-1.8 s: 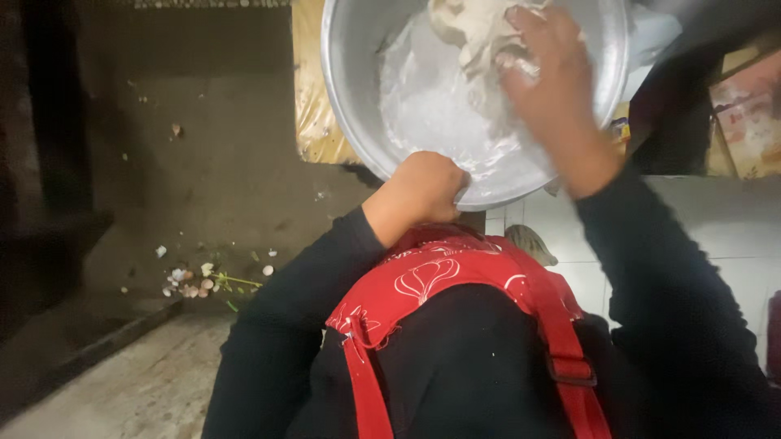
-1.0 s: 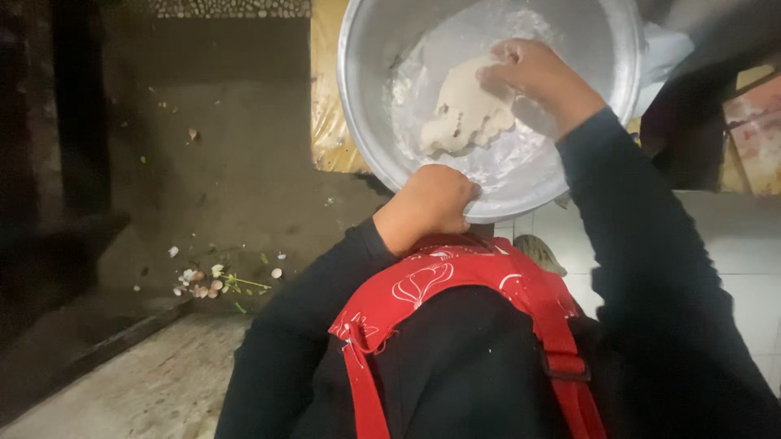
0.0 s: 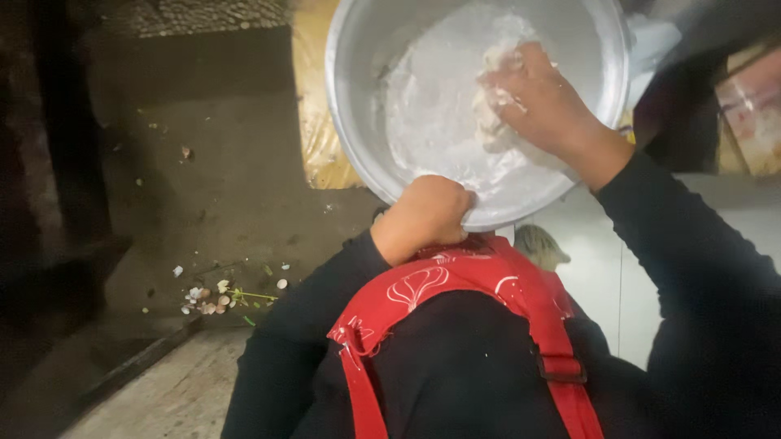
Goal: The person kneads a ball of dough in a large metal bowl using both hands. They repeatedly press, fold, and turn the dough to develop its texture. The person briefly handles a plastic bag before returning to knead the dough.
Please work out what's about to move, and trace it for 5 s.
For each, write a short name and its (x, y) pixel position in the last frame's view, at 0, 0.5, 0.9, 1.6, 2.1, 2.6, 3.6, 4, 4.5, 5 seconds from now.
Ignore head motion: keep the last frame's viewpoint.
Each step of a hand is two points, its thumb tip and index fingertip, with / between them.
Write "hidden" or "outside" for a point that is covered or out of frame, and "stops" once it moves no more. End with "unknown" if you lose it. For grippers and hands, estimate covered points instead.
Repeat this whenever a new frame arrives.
ball of white dough: (495, 100) (459, 92) (446, 75) (458, 91) (473, 87) (456, 109) (504, 100) stops
left hand: (455, 231)/(456, 216) (466, 238)/(460, 211) (473, 236)/(461, 211) (456, 232)/(459, 212) (456, 227)/(461, 212) (460, 226)/(461, 210) (474, 240)/(469, 204) (471, 130)/(474, 123) (571, 143)/(591, 87) (576, 118)/(595, 70)
right hand: (495, 114)/(485, 87) (449, 132)/(432, 84) (434, 52)/(447, 34) (487, 92)/(473, 55) (469, 159)/(451, 130) (505, 91)/(481, 45) (565, 61)/(555, 33) (555, 75)/(528, 67) (553, 82)/(491, 67) (600, 91)/(548, 55)

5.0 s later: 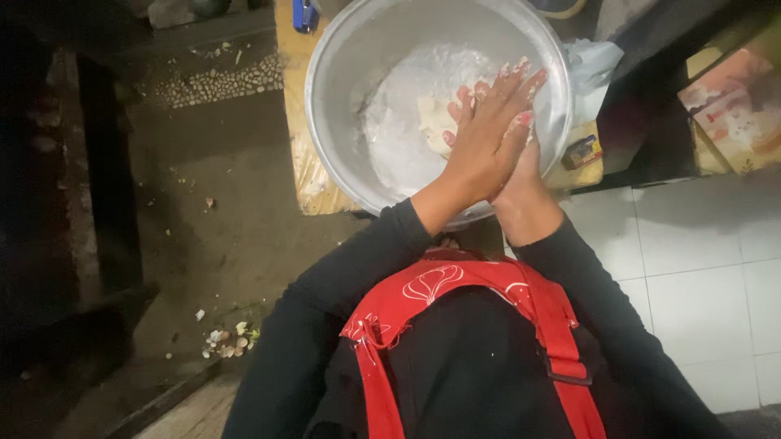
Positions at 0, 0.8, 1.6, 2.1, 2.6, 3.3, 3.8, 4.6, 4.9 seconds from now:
ball of white dough: (439, 124) (439, 124) (472, 122) (439, 146) (424, 129) (454, 117) (430, 129) (426, 144) (431, 126)
left hand: (518, 125)/(528, 83) (482, 130)/(483, 101) (483, 131)/(490, 79) (445, 158)/(460, 127) (456, 152)/(462, 126) (478, 91)/(459, 82) (432, 97)/(442, 65) (455, 187)/(466, 152) (405, 138)/(409, 104)
right hand: (530, 99)/(487, 75) (511, 56)/(502, 34) (539, 127)/(524, 126) (506, 121)/(509, 115) (495, 121)/(497, 112) (512, 107)/(515, 97) (522, 127)/(525, 104) (512, 134)/(511, 118) (491, 120)/(488, 102)

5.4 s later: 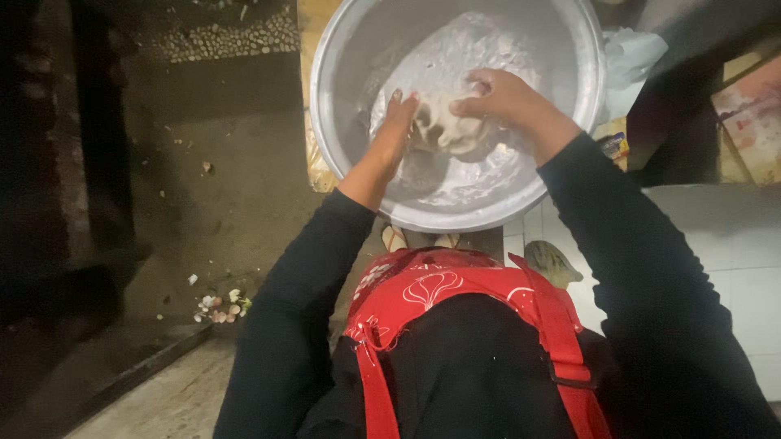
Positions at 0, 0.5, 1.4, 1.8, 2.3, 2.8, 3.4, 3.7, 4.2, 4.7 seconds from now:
ball of white dough: (451, 122) (435, 142) (427, 54) (468, 116) (472, 141) (474, 110) (484, 125) (474, 147) (455, 132) (453, 100)
large metal bowl: (456, 93) (456, 93) (456, 93) (456, 93) (456, 93) (456, 93) (456, 93) (481, 83) (489, 82) (484, 66)
left hand: (413, 96)/(401, 88) (422, 100)/(441, 116) (423, 99)/(420, 98) (422, 94)/(422, 85) (458, 134)/(445, 106) (433, 108)/(440, 98) (436, 163)/(445, 143) (443, 204)/(446, 177) (444, 196)/(453, 184) (471, 209)/(472, 181)
right hand: (452, 109)/(459, 77) (447, 165)/(432, 123) (425, 63)/(440, 32) (481, 124)/(457, 87) (522, 114)/(521, 83) (500, 129)/(500, 79) (483, 103)/(481, 80) (487, 155)/(477, 111) (456, 151)/(447, 111) (449, 87)/(459, 68)

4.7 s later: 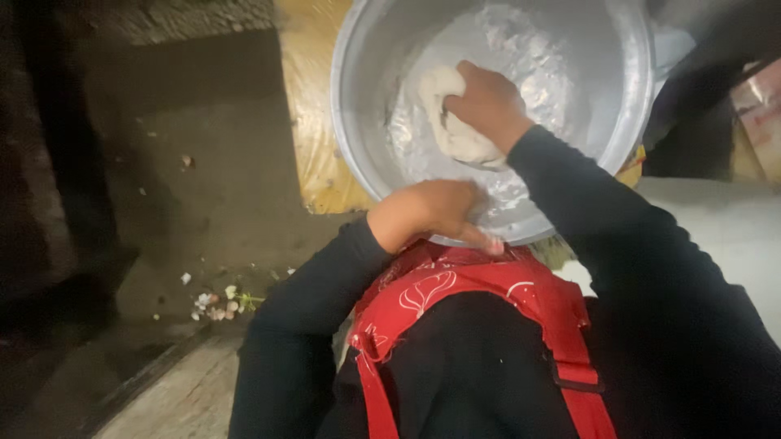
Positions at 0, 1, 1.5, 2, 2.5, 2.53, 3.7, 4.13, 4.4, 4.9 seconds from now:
ball of white dough: (454, 116) (462, 173) (449, 170) (439, 108) (445, 128) (446, 120) (450, 165) (416, 155) (407, 139) (422, 128)
left hand: (481, 245)/(480, 209) (448, 262)/(459, 231) (457, 265)/(467, 235) (474, 264)/(481, 224) (459, 261)/(472, 227) (458, 262)/(473, 226) (464, 262)/(476, 224) (466, 252)/(479, 226) (469, 251)/(478, 224) (462, 257)/(471, 226)
right hand: (449, 102)/(460, 80) (482, 210)/(445, 172) (467, 200)/(442, 157) (435, 103)/(445, 83) (486, 139)/(460, 95) (488, 135)/(470, 86) (466, 181)/(467, 132) (427, 161)/(404, 135) (395, 121)/(402, 98) (434, 122)/(423, 95)

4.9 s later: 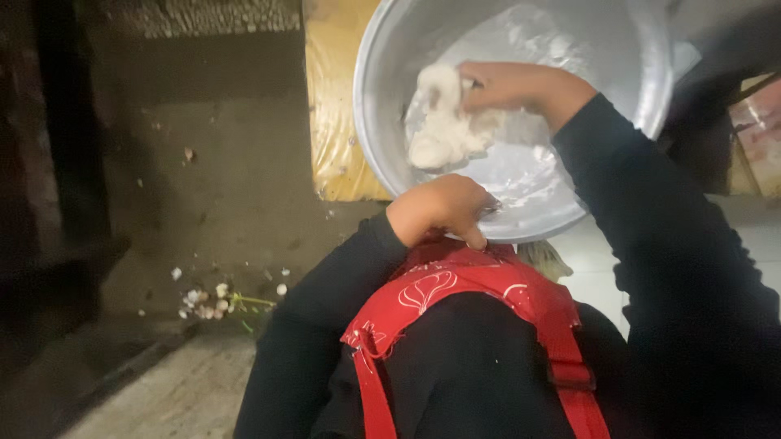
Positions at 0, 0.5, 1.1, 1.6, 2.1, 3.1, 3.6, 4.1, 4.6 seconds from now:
ball of white dough: (444, 117) (495, 75) (469, 116) (513, 159) (485, 145) (516, 76) (503, 111) (491, 114) (538, 83)
left hand: (477, 246)/(486, 217) (482, 244)/(490, 212) (482, 247)/(495, 210) (485, 244)/(495, 207) (493, 236)/(498, 213) (523, 144)/(481, 72) (481, 115)/(488, 90) (442, 64)/(492, 71) (468, 85)/(457, 46)
right hand: (458, 111)/(446, 85) (492, 148)/(474, 131) (443, 82)/(444, 44) (528, 185)/(513, 135) (481, 140)/(481, 125) (517, 50)/(541, 32) (552, 81)/(521, 37) (499, 125)/(503, 51) (528, 119)/(561, 44)

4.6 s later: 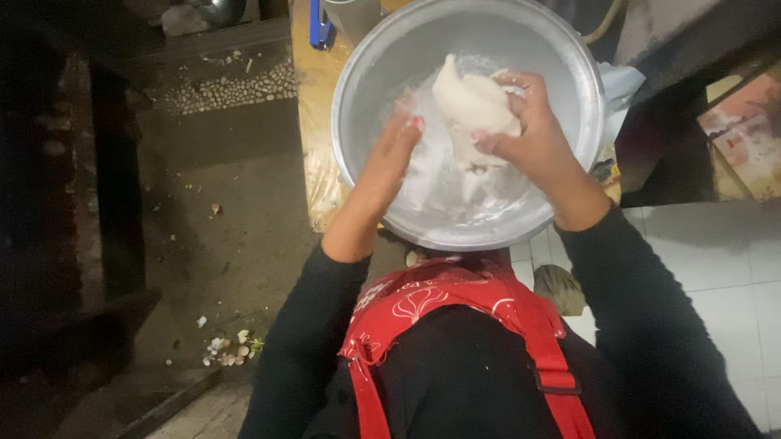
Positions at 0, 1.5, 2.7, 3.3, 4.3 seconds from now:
ball of white dough: (476, 115) (509, 136) (465, 180) (436, 153) (444, 77)
left hand: (416, 122)/(410, 93) (369, 97)/(362, 46) (445, 257)/(450, 235) (464, 253)/(459, 232) (445, 252)/(451, 235)
right hand: (471, 145)/(491, 82) (505, 95)/(487, 79) (474, 205)/(457, 168) (408, 143)/(423, 124) (474, 123)/(461, 89)

